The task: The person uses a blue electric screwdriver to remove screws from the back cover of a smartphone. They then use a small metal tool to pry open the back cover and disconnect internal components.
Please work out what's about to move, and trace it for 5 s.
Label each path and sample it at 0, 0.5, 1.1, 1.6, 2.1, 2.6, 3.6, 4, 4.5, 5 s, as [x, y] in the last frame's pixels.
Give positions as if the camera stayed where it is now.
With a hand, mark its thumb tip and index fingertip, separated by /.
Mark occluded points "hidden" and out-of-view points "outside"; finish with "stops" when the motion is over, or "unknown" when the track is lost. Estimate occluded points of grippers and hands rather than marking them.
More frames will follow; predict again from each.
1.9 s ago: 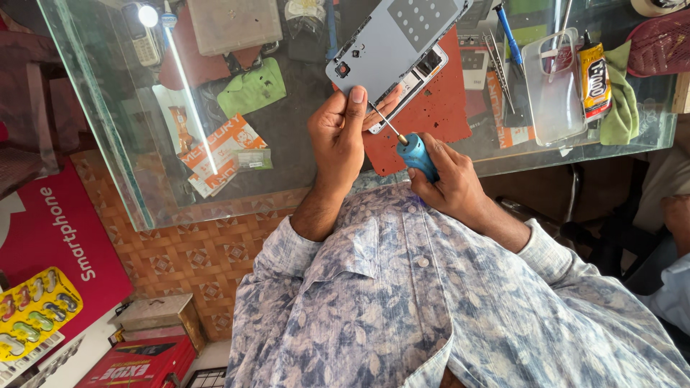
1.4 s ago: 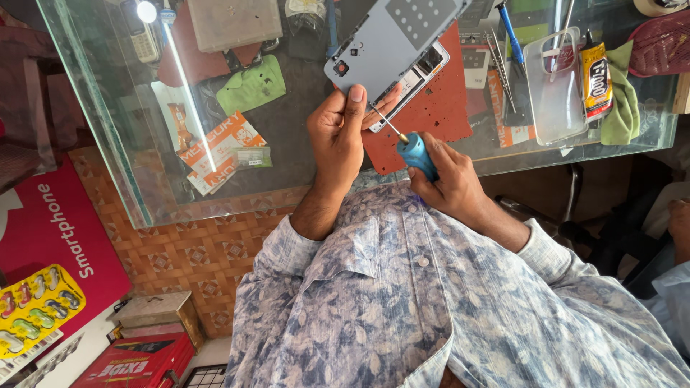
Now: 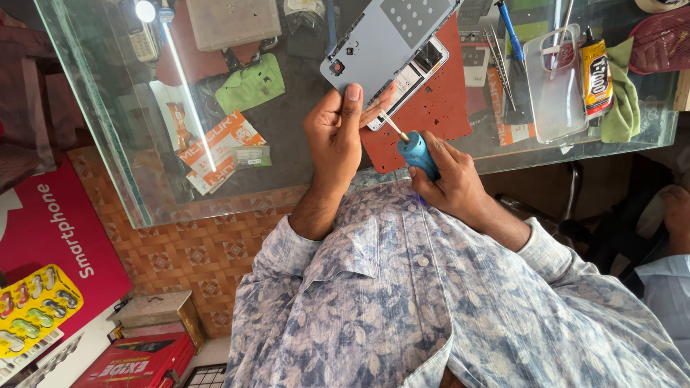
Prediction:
gray phone back cover: [388, 38] [383, 39] [384, 38] [390, 36] [397, 36] [401, 39] [391, 36] [379, 45] [371, 74] [373, 79]
left hand: [355, 88]/[377, 88] [357, 94]/[369, 114] [358, 92]/[368, 112] [357, 95]/[373, 106] [355, 89]/[377, 90] [353, 90]/[373, 80] [356, 90]/[376, 81] [357, 93]/[358, 69] [318, 109]/[317, 49] [345, 84]/[338, 49]

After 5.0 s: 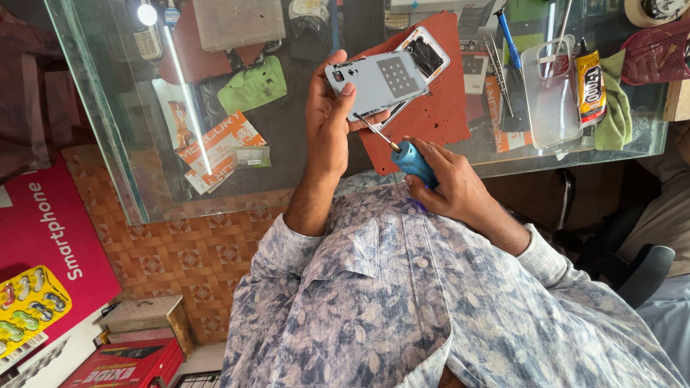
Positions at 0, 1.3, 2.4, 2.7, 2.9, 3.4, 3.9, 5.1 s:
gray phone back cover: [376, 83] [375, 53] [357, 48] [361, 47] [368, 51] [388, 66] [406, 75] [405, 74]
blue electric screwdriver: [414, 164] [422, 155] [466, 119] [446, 115] [458, 111] [460, 99] stops
left hand: [349, 87]/[343, 53] [351, 94]/[329, 56] [342, 89]/[313, 55] [365, 93]/[322, 53] [375, 99]/[333, 66] [375, 109]/[350, 92] [395, 121]/[374, 95] [392, 126]/[374, 99]
right hand: [410, 177]/[410, 137] [413, 170]/[418, 131] [453, 130]/[462, 102] [434, 129]/[462, 92] [438, 116]/[467, 84] [410, 136]/[420, 120] [411, 133]/[419, 128] [418, 127]/[421, 119]

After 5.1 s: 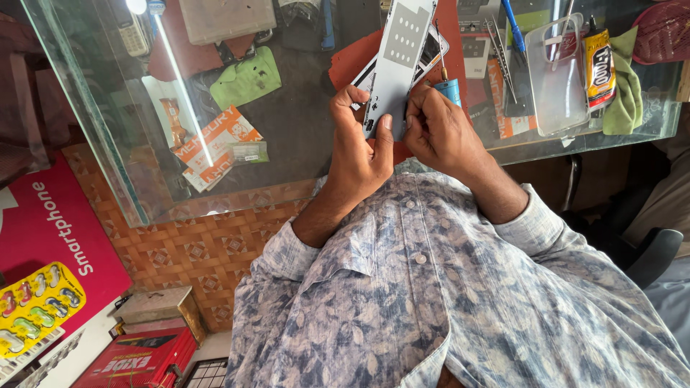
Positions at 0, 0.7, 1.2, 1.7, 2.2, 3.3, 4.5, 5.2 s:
gray phone back cover: [399, 65] [402, 65] [402, 74] [411, 132] [401, 155] [407, 137] [407, 161] [406, 154]
left hand: [386, 121]/[367, 94] [387, 122]/[369, 94] [380, 120]/[364, 85] [379, 118]/[384, 101] [402, 126]/[404, 113] [378, 120]/[389, 109] [400, 135]/[410, 133] [397, 127]/[404, 122]
right hand: [414, 119]/[416, 112] [419, 108]/[423, 107] [455, 117]/[449, 122] [435, 140]/[434, 126] [406, 125]/[416, 120] [429, 115]/[437, 110] [416, 130]/[427, 129] [420, 125]/[431, 122]

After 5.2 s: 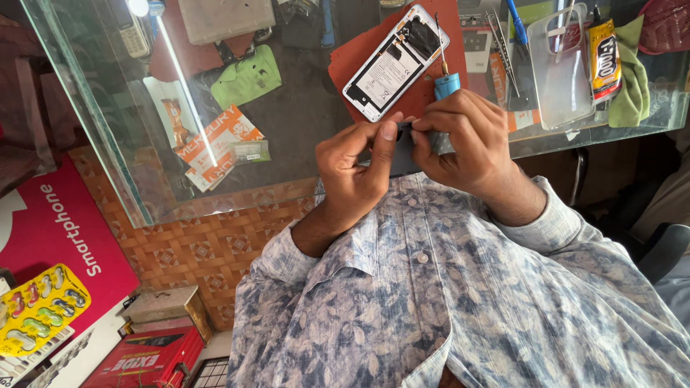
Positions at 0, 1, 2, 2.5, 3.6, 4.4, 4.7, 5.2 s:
gray phone back cover: [404, 153] [408, 162] [411, 151] [412, 159] [413, 166] [422, 147] [424, 146] [418, 148]
left hand: [395, 126]/[402, 121] [404, 134]/[412, 131] [408, 133]/[410, 125] [400, 134]/[405, 130] [407, 143]/[412, 133] [408, 148]/[413, 131] [407, 149]/[412, 144] [392, 147]/[402, 135]
right hand: [418, 124]/[429, 120] [426, 134]/[434, 130] [418, 136]/[421, 119] [424, 132]/[425, 121] [424, 132]/[428, 128] [420, 133]/[437, 126] [430, 135]/[438, 130] [447, 128]/[448, 125]

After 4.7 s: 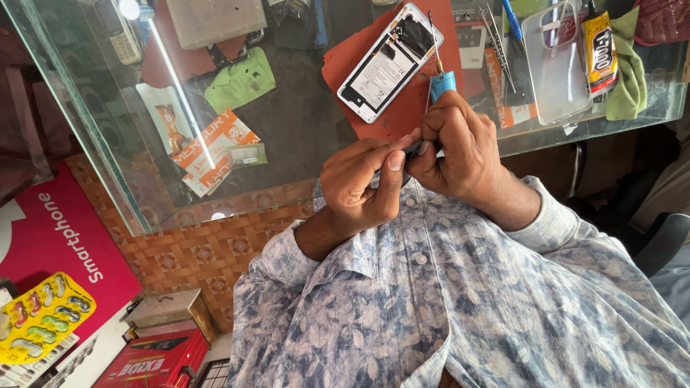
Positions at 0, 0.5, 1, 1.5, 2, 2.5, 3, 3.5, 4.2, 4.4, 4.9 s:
gray phone back cover: [416, 147] [411, 149] [425, 106] [431, 113] [421, 151] [426, 130] [422, 151] [424, 131] [430, 118] [403, 101] [366, 151]
left hand: [399, 150]/[404, 145] [384, 149]/[393, 136] [400, 153]/[397, 132] [415, 158]/[418, 142] [404, 157]/[411, 146] [391, 149]/[397, 131] [413, 160]/[414, 145] [407, 160]/[411, 148] [370, 131]/[374, 110] [346, 126]/[343, 103] [322, 145]/[338, 129]
right hand: [423, 135]/[431, 129] [439, 127]/[440, 124] [420, 124]/[426, 116] [419, 131]/[436, 128] [436, 136]/[439, 132] [424, 131]/[434, 122] [422, 136]/[440, 129] [433, 140]/[439, 131] [453, 104]/[457, 96] [451, 101]/[448, 92] [432, 106]/[432, 102]

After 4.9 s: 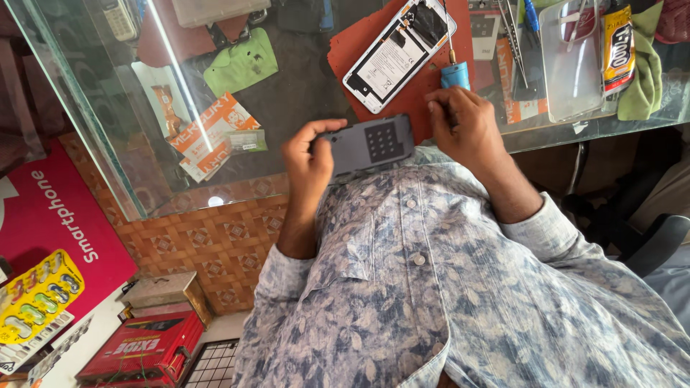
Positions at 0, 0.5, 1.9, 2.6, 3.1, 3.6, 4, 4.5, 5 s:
gray phone back cover: [364, 145] [414, 123] [403, 124] [421, 105] [415, 111] [404, 122] [400, 90] [396, 98] [395, 102]
blue electric screwdriver: [455, 79] [505, 66] [504, 90] stops
left hand: [319, 138]/[336, 122] [384, 122]/[377, 108] [370, 133]/[364, 125] [397, 144]/[396, 136] [390, 141]/[394, 137] [376, 140]/[380, 141] [354, 109]/[358, 100] stops
right hand: [434, 102]/[433, 98] [520, 48]/[519, 51] [404, 130]/[406, 121] [401, 132]/[413, 129] [404, 127]/[413, 123] [421, 104]/[424, 103] [481, 101]/[472, 112] [450, 124]/[442, 122] [451, 123]/[448, 124]

